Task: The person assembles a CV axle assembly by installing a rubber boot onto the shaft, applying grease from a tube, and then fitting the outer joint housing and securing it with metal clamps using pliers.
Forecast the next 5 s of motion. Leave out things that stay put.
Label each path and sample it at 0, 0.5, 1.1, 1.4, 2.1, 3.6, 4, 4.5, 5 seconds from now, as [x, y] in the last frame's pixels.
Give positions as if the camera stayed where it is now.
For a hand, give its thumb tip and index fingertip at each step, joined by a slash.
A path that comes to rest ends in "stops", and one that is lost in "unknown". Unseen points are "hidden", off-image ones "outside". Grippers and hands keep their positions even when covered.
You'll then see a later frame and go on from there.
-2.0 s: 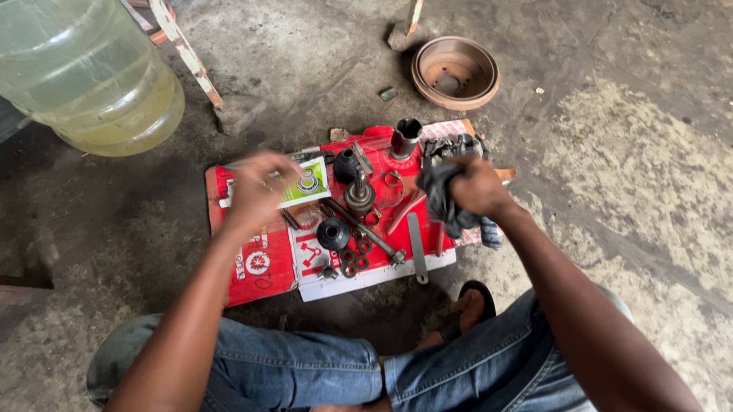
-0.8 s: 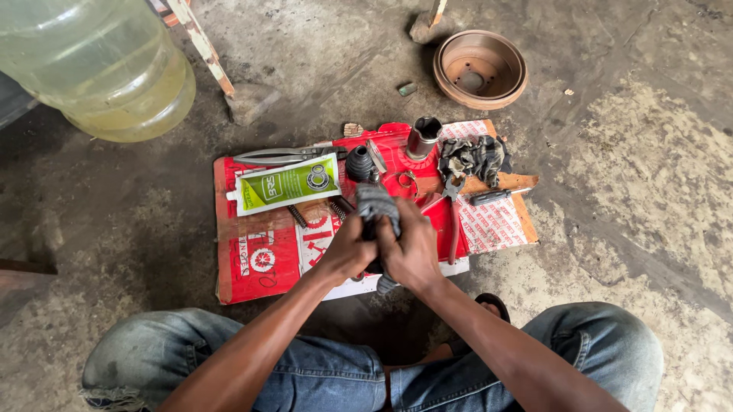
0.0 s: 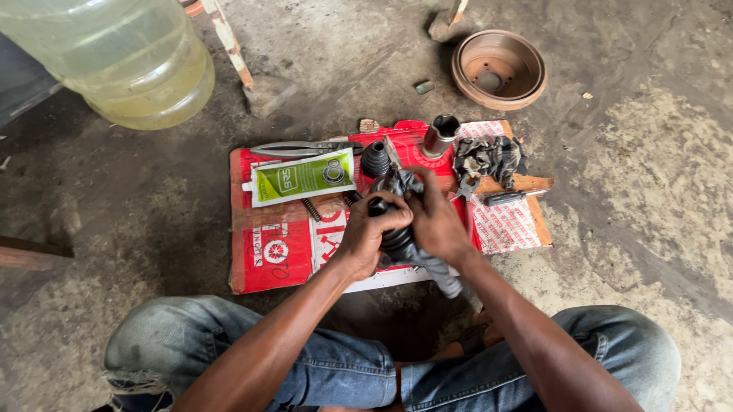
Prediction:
grey cloth rag: [421, 235] [512, 238] [468, 281] stops
black ribbed rubber boot: [391, 227] hidden hidden hidden [304, 199] [294, 191] [292, 189] [293, 181] [330, 197]
steel axle shaft: [386, 216] [386, 216] [386, 216] [386, 216] [391, 239] [325, 285] [339, 241] [307, 242] [280, 231]
left hand: [408, 214]/[406, 207] [308, 202]/[291, 200] [296, 224]/[269, 191] [301, 215]/[283, 204] [293, 166]/[299, 175] [272, 170]/[282, 172] [271, 168]/[278, 174] [277, 154]/[281, 155] [321, 173]/[323, 176]
right hand: [412, 194]/[417, 169] [479, 220]/[492, 225] [425, 247]/[425, 225] [402, 254]/[409, 239] [415, 254]/[416, 256] [454, 270]/[443, 260] [437, 237]/[433, 227] [414, 246]/[412, 251] [397, 247]/[396, 249]

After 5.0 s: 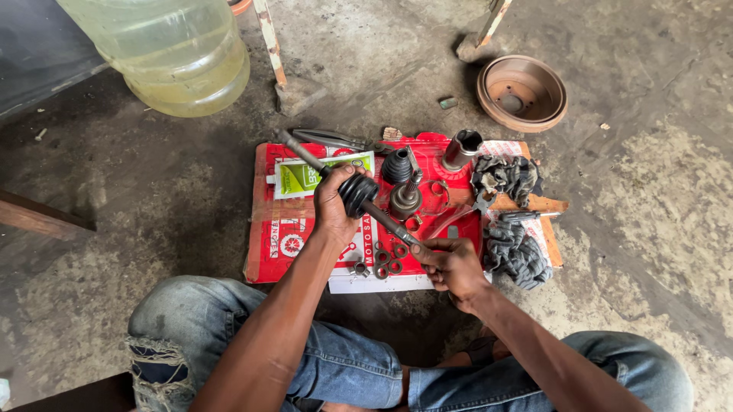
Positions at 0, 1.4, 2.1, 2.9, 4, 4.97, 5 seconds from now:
black ribbed rubber boot: [356, 193] [411, 234] [408, 216] [401, 238] [404, 242] [406, 209] [406, 209]
steel axle shaft: [364, 201] [347, 170] [340, 166] [337, 189] [333, 195] [353, 204] [353, 205]
left hand: [348, 170]/[349, 173] [416, 215]/[408, 208] [398, 193]/[396, 178] [361, 175]/[343, 179] [342, 175]/[327, 184] [331, 176]/[317, 188] [331, 176]/[317, 188]
right hand: [416, 248]/[414, 251] [419, 257]/[431, 227] [399, 252]/[409, 200] [393, 263]/[396, 221] [401, 271]/[400, 228] [411, 243]/[430, 184] [408, 244]/[428, 185]

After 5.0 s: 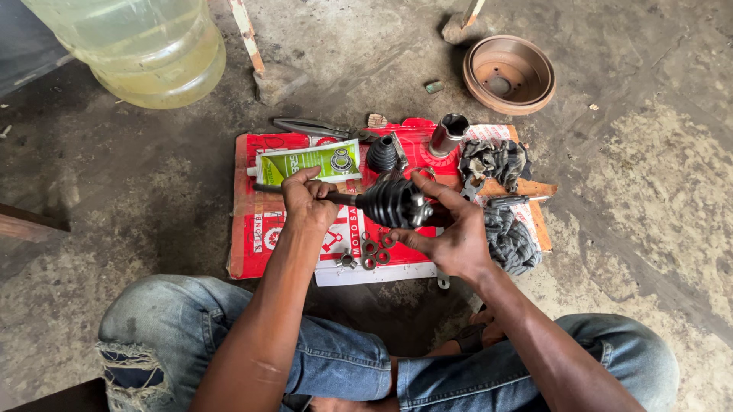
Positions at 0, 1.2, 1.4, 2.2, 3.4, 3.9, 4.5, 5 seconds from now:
black ribbed rubber boot: [393, 201] [329, 209] [316, 212] [330, 228] [328, 228] [330, 225] [330, 229] [323, 233]
steel axle shaft: [338, 198] [258, 114] [279, 126] [328, 158] [338, 157] [327, 154] [340, 166] [342, 165]
small metal boot clamp: hidden [399, 217] [399, 217] [430, 201] [338, 178] hidden hidden hidden
small metal boot clamp: [424, 178] [424, 178] [424, 178] [424, 178] [424, 178] [424, 178] [427, 187] [390, 94]
left hand: [317, 168]/[303, 181] [303, 113]/[275, 118] [324, 134]/[296, 144] [361, 178]/[356, 162] [362, 190]/[357, 178] [351, 167]/[348, 179] [361, 182]/[337, 197] [361, 183]/[346, 199]
right hand: [394, 238]/[414, 176] [410, 240]/[403, 219] [406, 230]/[400, 208] [439, 204]/[430, 199] [376, 168]/[380, 127] [440, 208]/[439, 197] [428, 179]/[425, 183] [400, 113]/[395, 83]

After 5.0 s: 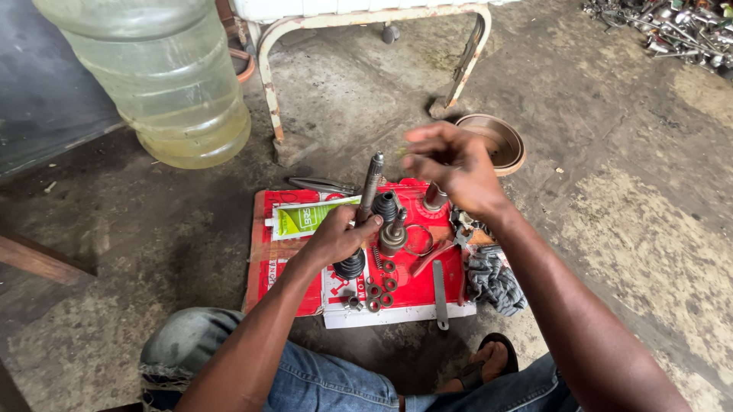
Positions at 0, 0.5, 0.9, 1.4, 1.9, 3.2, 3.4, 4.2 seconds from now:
steel axle shaft: [365, 206] [367, 208] [372, 207] [370, 204] [339, 192] [329, 203] [330, 202] [338, 204]
small metal boot clamp: [409, 149] [376, 165] [382, 185] [356, 245] [345, 242] [341, 247] [345, 248] [350, 247]
black ribbed rubber boot: [387, 206] [387, 206] [387, 206] [387, 206] [387, 206] [383, 199] [425, 183] [473, 208]
left hand: [381, 220]/[368, 234] [381, 222]/[368, 232] [381, 241]/[373, 220] [374, 229]/[372, 223] [354, 213]/[354, 199] [359, 203]/[346, 224] [360, 202]/[350, 222] [368, 202]/[358, 225]
right hand: [418, 162]/[412, 141] [366, 190]/[363, 151] [376, 189]/[378, 163] [364, 187]/[363, 155] [434, 288]/[415, 276] [393, 195]/[398, 184] [449, 175]/[439, 182] [482, 227]/[463, 215]

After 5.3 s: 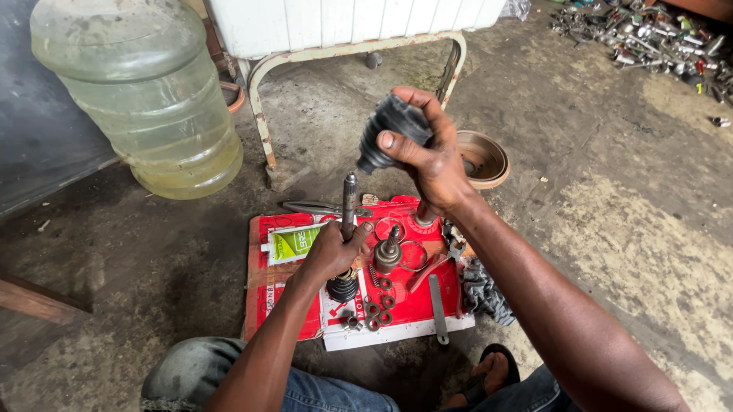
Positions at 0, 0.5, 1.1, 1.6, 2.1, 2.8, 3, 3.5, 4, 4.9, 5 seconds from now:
steel axle shaft: [348, 227] [348, 231] [354, 235] [352, 238] [348, 239] [347, 239] [348, 238] [348, 239] [348, 240] [346, 241] [342, 239]
black ribbed rubber boot: [393, 132] [350, 178] [365, 184] [354, 207] [350, 207] [350, 204] [353, 205] [355, 205] [350, 208] [355, 203] [347, 201]
left hand: [371, 228]/[362, 253] [369, 232]/[365, 244] [375, 234]/[365, 257] [373, 239]/[369, 249] [368, 236]/[363, 252] [364, 242]/[365, 251] [367, 237]/[363, 251] [368, 240]/[361, 261] [365, 242]/[365, 252] [373, 239]/[362, 236] [371, 239]/[361, 230]
right hand: [379, 146]/[391, 98] [356, 222]/[338, 159] [357, 219]/[356, 160] [352, 243]/[343, 184] [347, 239]/[342, 181] [347, 243]/[346, 163] [362, 243]/[355, 167] [356, 242]/[347, 176] [352, 244]/[344, 177] [425, 308]/[416, 297] [417, 304]/[409, 291]

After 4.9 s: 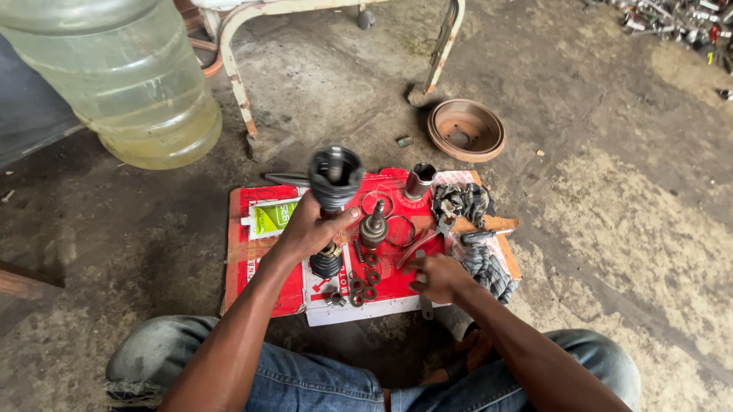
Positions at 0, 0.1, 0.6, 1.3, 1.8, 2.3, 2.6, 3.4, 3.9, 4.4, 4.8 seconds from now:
grey cloth rag: [489, 271] [489, 271] [501, 266] [447, 289] [461, 297] [457, 291] stops
black ribbed rubber boot: [325, 262] [329, 262] [333, 256] [334, 257] [333, 259] [332, 258] [329, 260] [321, 264] [313, 269] stops
steel axle shaft: [330, 217] [326, 215] [321, 211] [320, 208] [319, 208] [319, 207] [320, 208] [323, 212] [330, 221] stops
black ribbed rubber boot: [334, 177] [323, 175] [309, 171] [305, 169] [304, 167] [307, 166] [310, 167] [321, 173] [339, 189] stops
metal tripod spider: [336, 299] [336, 299] [336, 299] [336, 299] [336, 299] [336, 299] [336, 299] [400, 205] [341, 151] [344, 165] [347, 172]
left hand: [358, 215]/[347, 211] [356, 215]/[347, 205] [354, 215]/[343, 200] [352, 210]/[341, 201] [349, 208]/[342, 205] [350, 207]/[342, 206] [352, 208]/[344, 209] [352, 213]/[345, 213] [355, 215]/[354, 209] [354, 211]/[354, 202] [355, 211]/[353, 198]
right hand: [414, 285]/[405, 273] [406, 281]/[399, 267] [440, 261]/[435, 238] [427, 255]/[438, 249] [450, 256]/[446, 260] [411, 276]/[418, 251] [351, 306]/[336, 289] [398, 210]/[383, 199] [335, 169]/[315, 139] [342, 177]/[315, 156] [345, 184]/[317, 164]

